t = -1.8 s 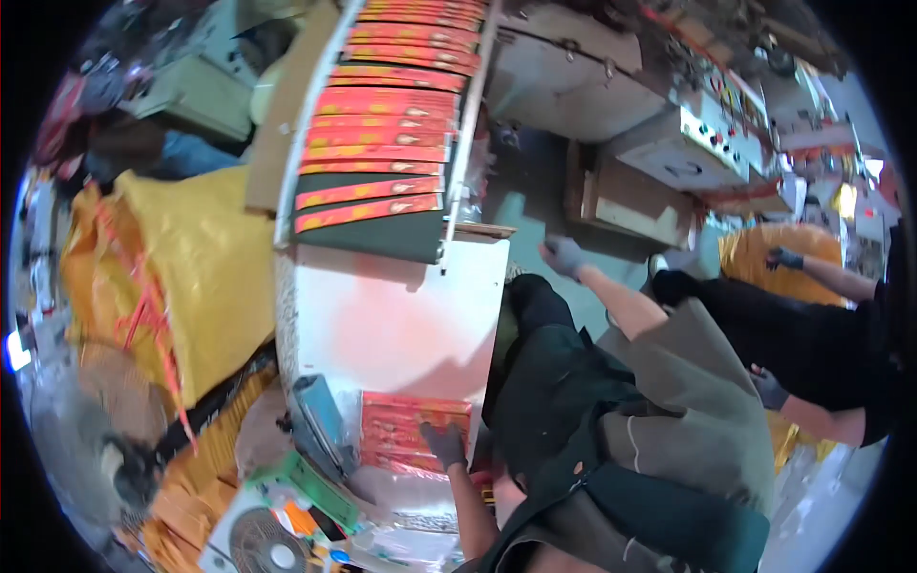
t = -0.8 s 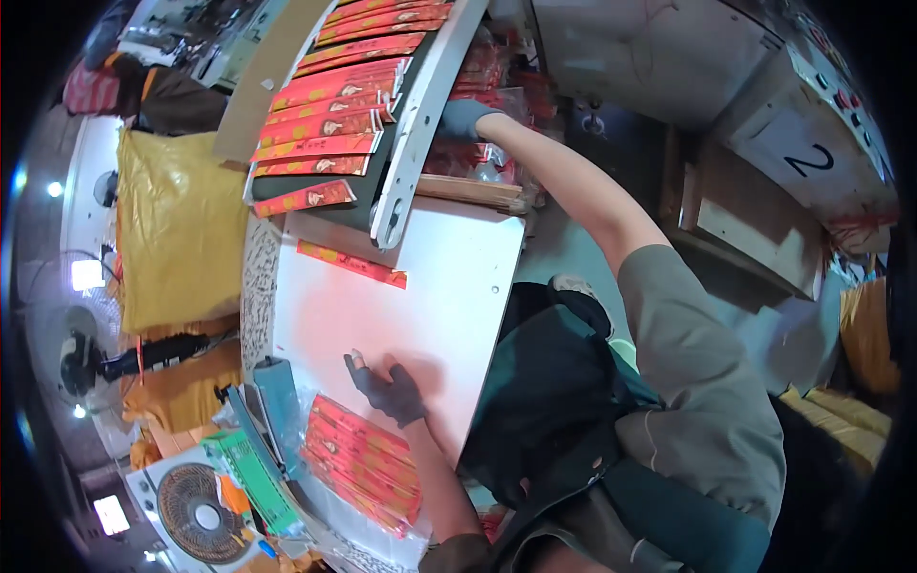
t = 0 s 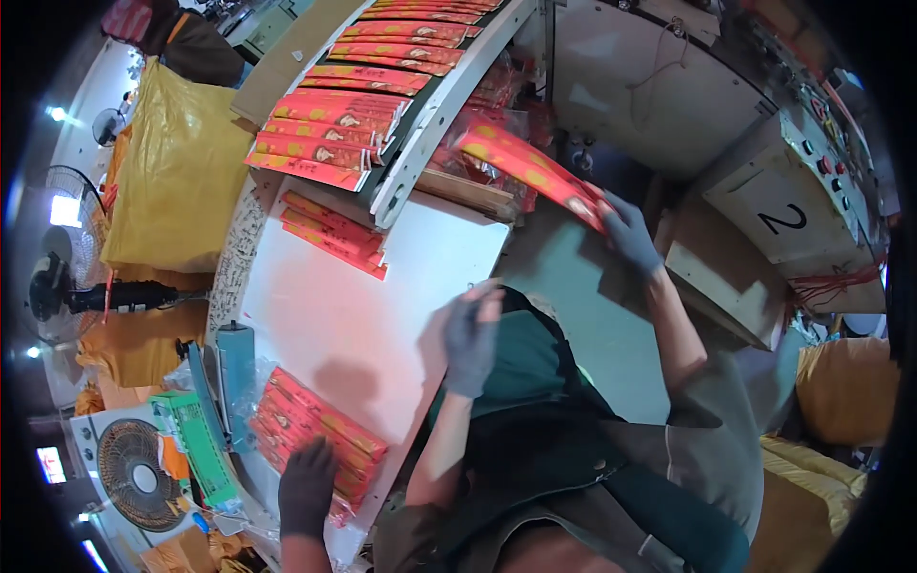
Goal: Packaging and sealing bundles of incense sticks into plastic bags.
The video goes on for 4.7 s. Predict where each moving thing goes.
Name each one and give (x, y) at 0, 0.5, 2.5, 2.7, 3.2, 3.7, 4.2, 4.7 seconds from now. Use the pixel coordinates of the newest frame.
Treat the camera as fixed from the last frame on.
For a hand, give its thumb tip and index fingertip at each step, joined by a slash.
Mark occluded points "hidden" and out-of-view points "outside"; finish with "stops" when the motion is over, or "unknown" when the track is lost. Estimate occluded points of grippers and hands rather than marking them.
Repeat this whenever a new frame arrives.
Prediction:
bundle of red incense packets: (533, 169) (445, 325) (430, 415) (434, 410) (305, 331) (300, 291) (301, 284) (325, 312)
left hand: (492, 304)/(493, 284) (495, 374)/(492, 338) (434, 437)/(451, 417) (443, 434)/(451, 412) (305, 337)/(277, 339) (303, 305)/(277, 295) (285, 298)/(265, 291) (295, 318)/(312, 302)
right hand: (597, 204)/(582, 187) (544, 378)/(514, 312) (432, 433)/(421, 407) (433, 426)/(425, 405) (275, 190)/(278, 140) (288, 167)/(299, 124) (278, 240)/(299, 210) (294, 316)/(316, 260)

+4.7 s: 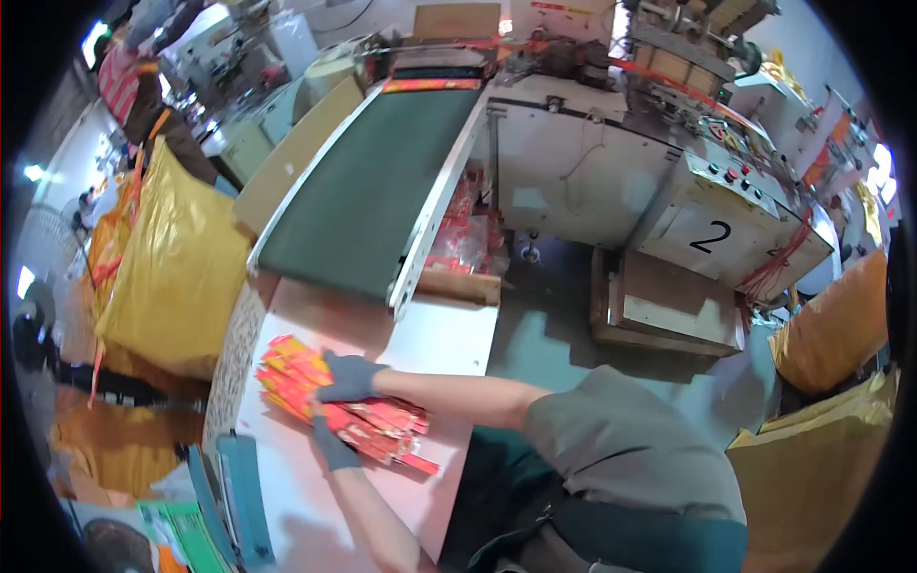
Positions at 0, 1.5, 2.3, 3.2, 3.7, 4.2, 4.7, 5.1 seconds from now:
bundle of red incense packets: (341, 401) (461, 548) (463, 540) (467, 537) (476, 522) (446, 514) outside outside
small clear plastic bag: hidden outside outside (337, 556) (345, 531) (421, 505) outside outside
left hand: (312, 406)/(323, 394) outside outside (359, 557)/(361, 556) (427, 514)/(416, 520) (456, 553)/(456, 561) outside outside
right hand: (314, 402)/(326, 352) (384, 548)/(389, 548) (378, 540)/(379, 538) (384, 528)/(375, 524) (386, 497)/(358, 477) (485, 521)/(465, 508) (317, 534)/(298, 500) outside/(265, 572)

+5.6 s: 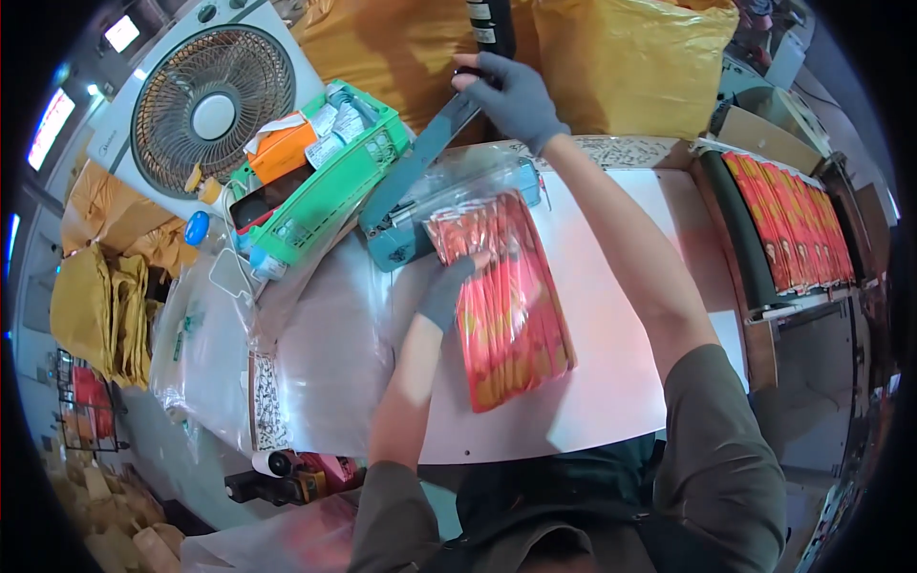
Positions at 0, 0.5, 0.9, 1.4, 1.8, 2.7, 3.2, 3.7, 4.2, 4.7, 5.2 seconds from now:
bundle of red incense packets: (504, 304) (494, 289) (470, 305) (454, 340) stops
bundle of red incense packets: hidden hidden hidden (731, 228) (736, 232) (605, 265) (610, 447) (649, 394) (632, 476) (642, 456) (611, 452)
small clear plastic bag: (500, 289) (493, 282) (467, 292) (453, 325) stops
teal heat sealer lever: (420, 158) (443, 188) (434, 177) stops
single red incense packet: hidden hidden hidden hidden hidden hidden (616, 337) (678, 293) (678, 293) (662, 265) hidden
left hand: (475, 259)/(476, 251) (460, 249)/(454, 234) (429, 309)/(431, 298) (575, 291)/(568, 253) (631, 284)/(625, 246) (600, 236)/(570, 216) (602, 465)/(584, 424) (648, 460)/(613, 333) (655, 444)/(642, 393) (639, 252)/(629, 232) (571, 448)/(575, 427)
right hand: (457, 92)/(466, 69) (497, 128)/(493, 132) (502, 151)/(512, 111) (800, 208)/(818, 214) (802, 220)/(805, 231) (634, 243)/(669, 219) (620, 480)/(625, 403) (653, 459)/(710, 292) (659, 430)/(642, 401) (646, 402)/(632, 398) (618, 395)/(602, 375)

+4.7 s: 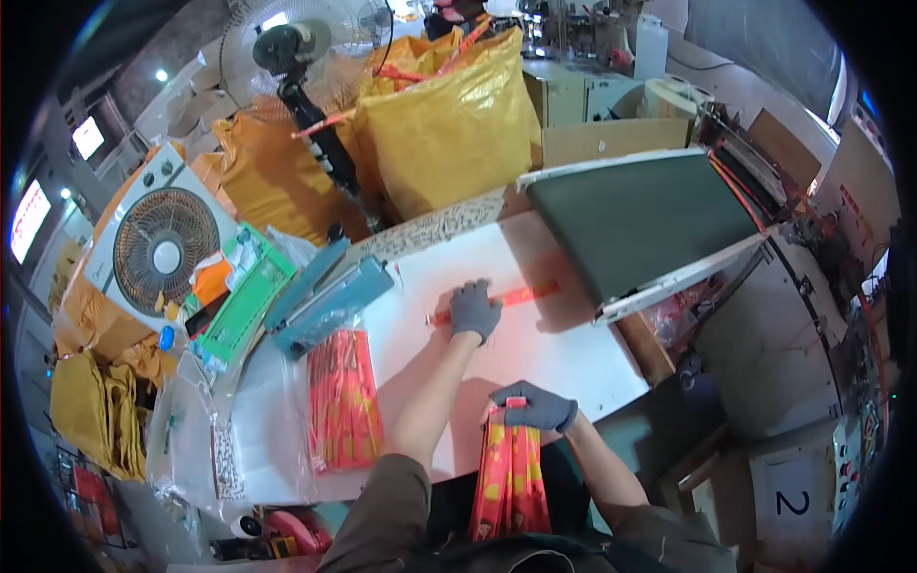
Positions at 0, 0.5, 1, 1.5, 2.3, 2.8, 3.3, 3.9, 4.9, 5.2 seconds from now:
bundle of red incense packets: (510, 473) (488, 474) (437, 497) (442, 494) (467, 486) (482, 474) (477, 401) (392, 453) (362, 355) (355, 351)
small clear plastic bag: hidden hidden (267, 438) (284, 425) (393, 417) (420, 359) (477, 394) (407, 443) (361, 350) (357, 348)
left hand: (492, 296)/(481, 281) (458, 478)/(458, 458) (265, 458)/(262, 452) (264, 444)/(262, 443) (355, 426)/(361, 423) (462, 453)/(445, 451) (407, 424)/(392, 416) (393, 404)/(385, 391) (327, 330)/(331, 322) (328, 330)/(333, 320)
right hand: (493, 421)/(484, 420) (460, 418)/(448, 405) (401, 437)/(401, 442) (402, 434)/(407, 436) (438, 418)/(429, 413) (501, 418)/(487, 398) (545, 403)/(536, 383) (456, 395)/(436, 363) (347, 245)/(358, 237) (349, 243)/(360, 236)

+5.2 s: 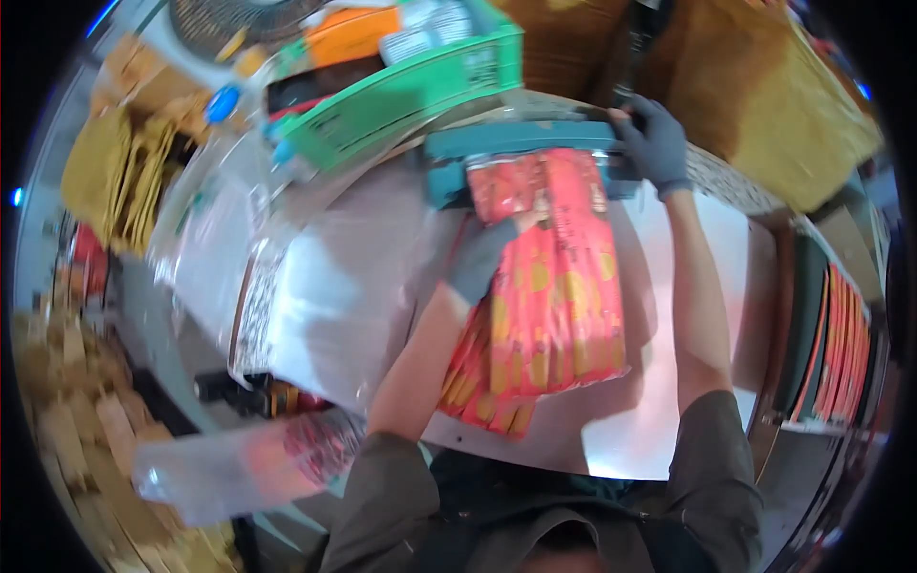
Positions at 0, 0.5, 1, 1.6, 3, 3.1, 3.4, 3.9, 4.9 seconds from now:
bundle of red incense packets: (476, 390) (459, 431) (323, 530) (142, 485) hidden hidden hidden hidden hidden
bundle of red incense packets: (552, 272) (530, 300) (404, 401) (114, 434) hidden hidden hidden hidden hidden
bundle of red incense packets: hidden hidden hidden hidden (804, 321) (804, 319) (793, 318) (715, 317) (665, 445)
small clear plastic bag: (476, 390) (454, 437) (316, 538) (142, 483) hidden hidden hidden hidden hidden
small clear plastic bag: (552, 265) (529, 290) (397, 392) (110, 430) hidden hidden hidden hidden hidden
teal heat sealer lever: (523, 139) (540, 130) stops
large clear plastic sack: (246, 466) (246, 466) (246, 466) (236, 446) hidden hidden hidden hidden (245, 519)
left hand: (529, 218)/(537, 201) (506, 273)/(464, 236) (282, 461)/(270, 427) (170, 489)/(154, 478) (578, 370)/(590, 342) (593, 356)/(604, 329) (665, 325)/(679, 284) (686, 287)/(676, 237) (621, 505)/(634, 432)
right hand: (612, 113)/(626, 114) (579, 275)/(597, 225) (440, 403)/(415, 373) (79, 415)/(79, 404) (837, 351)/(846, 357) (840, 357)/(850, 365) (841, 357)/(841, 363) (744, 311)/(762, 281) (629, 521)/(686, 436)

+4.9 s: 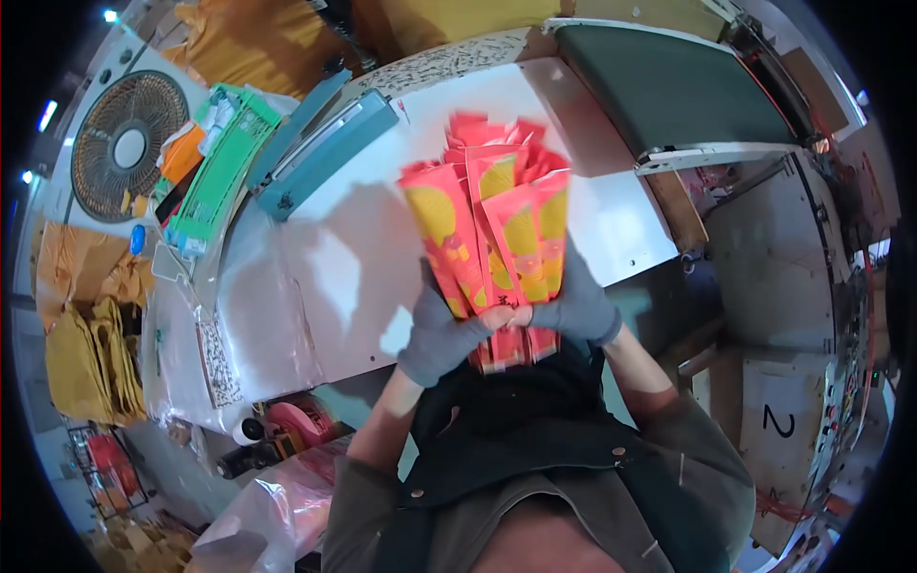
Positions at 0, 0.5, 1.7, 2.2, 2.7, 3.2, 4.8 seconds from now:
bundle of red incense packets: (490, 236) (476, 260) (460, 369) (464, 363) (462, 352) (467, 293) (366, 213)
small clear plastic bag: hidden hidden (261, 316) (348, 284) (420, 269) (454, 284) (363, 208)
teal heat sealer lever: (298, 129) (298, 129) (298, 129) (298, 129) (298, 129) (298, 129) (305, 150)
left hand: (502, 315)/(467, 251) (494, 320)/(412, 201) (228, 329)/(234, 333) (318, 297)/(323, 302) (449, 355)/(421, 359) (351, 327)/(346, 308) (326, 212)/(327, 189)
right hand: (511, 321)/(518, 221) (486, 320)/(509, 157) (413, 290)/(406, 292) (421, 283)/(422, 281) (485, 301)/(456, 288) (525, 239)/(521, 215) (330, 98)/(341, 92)

